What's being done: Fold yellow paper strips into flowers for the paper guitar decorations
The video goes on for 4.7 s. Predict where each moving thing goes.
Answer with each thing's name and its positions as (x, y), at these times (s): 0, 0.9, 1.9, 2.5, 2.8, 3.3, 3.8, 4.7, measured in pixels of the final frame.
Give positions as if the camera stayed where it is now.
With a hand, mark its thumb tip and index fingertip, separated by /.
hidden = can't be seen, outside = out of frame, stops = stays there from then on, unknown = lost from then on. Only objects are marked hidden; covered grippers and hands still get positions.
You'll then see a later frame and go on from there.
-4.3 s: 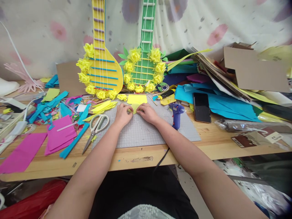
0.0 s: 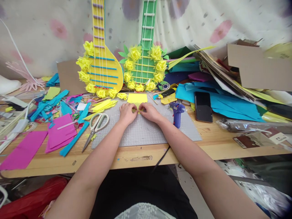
left hand: (137, 111)/(136, 110) (133, 112)/(137, 111) (129, 110)/(132, 104) (130, 109)/(130, 102) (130, 109)/(129, 102) (130, 109)/(132, 108) (132, 110)/(133, 110) (129, 110)/(129, 104)

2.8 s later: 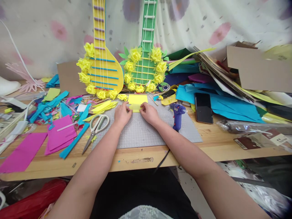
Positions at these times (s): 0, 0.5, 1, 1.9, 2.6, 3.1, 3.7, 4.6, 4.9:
yellow paper piece: (136, 108) (136, 108) (136, 109) (136, 109) (138, 108) (139, 102) (134, 109) stops
left hand: (131, 110)/(129, 103) (131, 110)/(133, 110) (133, 111)/(134, 111) (130, 111)/(130, 105) (132, 109)/(132, 103) (135, 104)/(131, 100) (129, 105)/(130, 101) (129, 112)/(130, 106) (130, 110)/(129, 105)
right hand: (142, 110)/(140, 108) (142, 110)/(140, 109) (140, 111)/(140, 109) (145, 111)/(141, 107) (144, 107)/(141, 102) (140, 107)/(142, 101) (143, 109)/(137, 106) stops

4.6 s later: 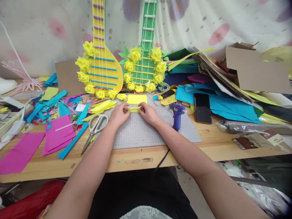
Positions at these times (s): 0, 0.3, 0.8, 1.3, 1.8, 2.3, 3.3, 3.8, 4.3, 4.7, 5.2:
left hand: (129, 112)/(130, 106) (129, 110)/(129, 105) (128, 111)/(129, 106) (129, 111)/(131, 111) (133, 111)/(131, 111) (125, 111)/(127, 105) (130, 112)/(130, 106) (128, 113)/(131, 113) (132, 113)/(132, 110) (132, 113)/(132, 111) (138, 103)/(136, 104)

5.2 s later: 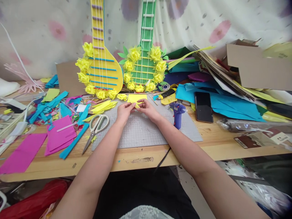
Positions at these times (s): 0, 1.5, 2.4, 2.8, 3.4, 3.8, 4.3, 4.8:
yellow paper piece: (136, 105) (136, 109) (132, 108) (131, 106) (127, 105) (106, 104) hidden hidden
left hand: (138, 103)/(136, 104) (138, 104)/(136, 103) (135, 106)/(130, 103) (128, 103)/(122, 99) (118, 99)/(112, 94) (95, 103)/(88, 96) (110, 103)/(106, 92) (124, 108)/(124, 98)
right hand: (136, 108)/(138, 102) (135, 107)/(138, 111) (136, 109)/(139, 113) (138, 109)/(140, 112) (139, 109)/(142, 111) (145, 101)/(142, 101) (145, 100)/(143, 100) (143, 99)/(143, 98)

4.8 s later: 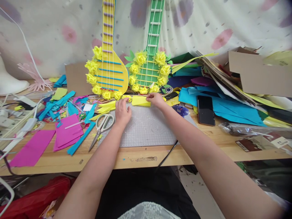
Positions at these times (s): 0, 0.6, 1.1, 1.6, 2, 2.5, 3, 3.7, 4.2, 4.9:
yellow paper piece: (141, 99) (141, 111) (141, 111) (143, 114) (143, 115) (144, 105) (141, 112) stops
left hand: (129, 108)/(130, 99) (135, 111)/(137, 111) (139, 109)/(136, 107) (141, 110)/(137, 110) (142, 110)/(138, 108) (138, 110)/(140, 107) (136, 115)/(136, 112) (133, 110)/(129, 104) (134, 110)/(130, 106) (140, 112)/(134, 110)
right hand: (147, 100)/(147, 100) (146, 113)/(144, 110) (146, 107)/(147, 108) (147, 106)/(149, 108) (146, 104)/(150, 109) (152, 105)/(147, 104) (146, 113)/(145, 113) (146, 109)/(145, 107) stops

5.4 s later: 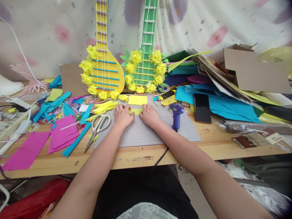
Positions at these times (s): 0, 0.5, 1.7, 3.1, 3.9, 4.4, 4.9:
left hand: (133, 113)/(130, 109) (128, 109)/(126, 105) (134, 110)/(129, 100) (131, 114)/(131, 114) (133, 113)/(134, 112) (132, 114)/(133, 111) (126, 112)/(130, 111)

